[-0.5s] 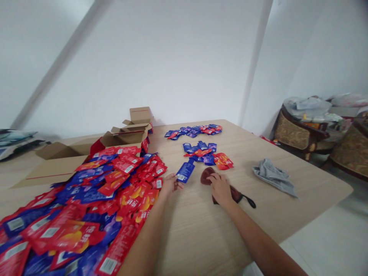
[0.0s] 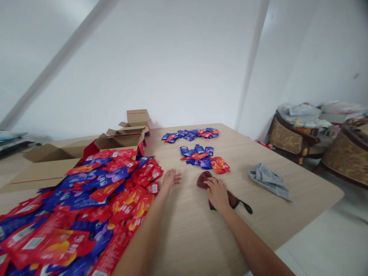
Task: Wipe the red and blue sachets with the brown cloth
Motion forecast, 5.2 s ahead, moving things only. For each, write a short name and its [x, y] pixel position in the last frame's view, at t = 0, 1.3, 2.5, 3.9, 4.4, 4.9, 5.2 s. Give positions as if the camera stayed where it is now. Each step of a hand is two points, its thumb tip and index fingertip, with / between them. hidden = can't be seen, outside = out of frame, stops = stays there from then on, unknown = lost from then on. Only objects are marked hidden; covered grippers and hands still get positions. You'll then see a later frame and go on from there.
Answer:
blue sachet: hidden [195, 183] [198, 186] [108, 157] hidden hidden hidden
heap of red and blue sachets: [89, 210] [89, 210] [89, 210] [89, 210] [85, 222] [88, 205] [88, 206]
left hand: [175, 169]/[176, 170] [196, 188]/[195, 185] [188, 189]/[192, 184] [127, 168]/[111, 165] [166, 265]/[177, 239] [163, 182]/[165, 175] [163, 177]/[163, 171]
right hand: [211, 188]/[204, 182] [218, 183]/[212, 173] [220, 181]/[216, 170] [212, 187]/[207, 179] stops

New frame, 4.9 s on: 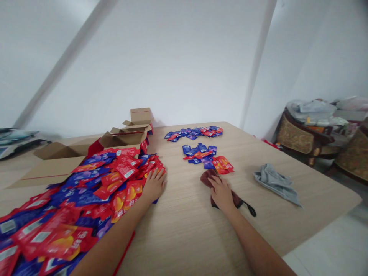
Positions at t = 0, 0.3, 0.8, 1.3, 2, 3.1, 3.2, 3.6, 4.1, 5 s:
brown cloth: [219, 187] [219, 187] [218, 186] [223, 186] [224, 186] [206, 193] [210, 189] [208, 192] [218, 186] [218, 182]
blue sachet: hidden hidden [192, 159] [204, 179] [205, 184] [205, 178] [198, 190] [206, 178] [150, 153] [118, 199]
left hand: [164, 181]/[167, 174] [164, 176]/[164, 170] [192, 168]/[192, 160] [202, 190]/[200, 181] [201, 192]/[199, 182] [196, 185]/[196, 191] [197, 186]/[195, 191] [196, 190]/[194, 193] [147, 161]/[149, 167] [191, 163]/[193, 163]
right hand: [214, 188]/[209, 179] [214, 188]/[209, 178] [213, 186]/[208, 178] [218, 183]/[213, 171] [216, 188]/[213, 179] [206, 194]/[195, 181] [208, 191]/[198, 180] [206, 194]/[196, 184] [214, 187]/[208, 177] [215, 183]/[208, 173]

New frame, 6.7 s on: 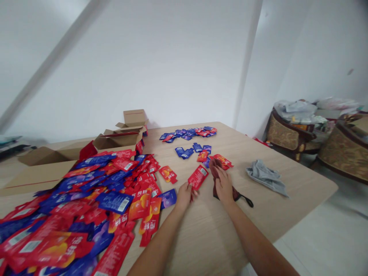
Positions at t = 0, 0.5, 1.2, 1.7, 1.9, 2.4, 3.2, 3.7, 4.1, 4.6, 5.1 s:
brown cloth: [221, 179] [212, 182] [214, 183] [213, 180] [213, 180] [208, 183] [216, 184] [206, 185] [210, 183] [214, 183] [214, 180]
red sachet: [198, 177] [195, 184] [139, 151] hidden hidden hidden hidden hidden hidden hidden hidden
blue sachet: [188, 153] [188, 153] [188, 153] [187, 152] [190, 152] [197, 188] [198, 188] [194, 188] [195, 188] [133, 154] [139, 189]
left hand: [192, 183]/[196, 187] [194, 187]/[194, 193] [145, 161]/[151, 163] [185, 158]/[183, 152] [190, 160]/[189, 155] [198, 198]/[200, 190] [197, 203]/[196, 190] [189, 182]/[193, 185] [190, 184]/[194, 188] [138, 164]/[147, 164] [189, 160]/[188, 156]
right hand: [219, 179]/[214, 167] [207, 184]/[200, 176] [210, 184]/[203, 176] [210, 182]/[203, 174] [210, 181]/[203, 173] [205, 187]/[197, 176] [209, 182]/[205, 175] [205, 189]/[196, 177] [205, 183]/[201, 176] [210, 185]/[205, 175] [209, 182]/[203, 173]

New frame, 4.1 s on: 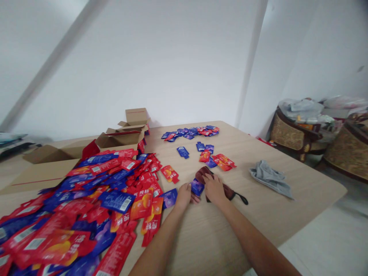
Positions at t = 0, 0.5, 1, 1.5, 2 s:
blue sachet: [197, 188] [134, 152] [140, 188] stops
blue sachet: [183, 152] [183, 152] [182, 150] [200, 176] [204, 190]
left hand: [192, 183]/[196, 187] [140, 163]/[148, 163] [191, 159]/[190, 155] [205, 193]/[207, 189] [202, 211]/[208, 204]

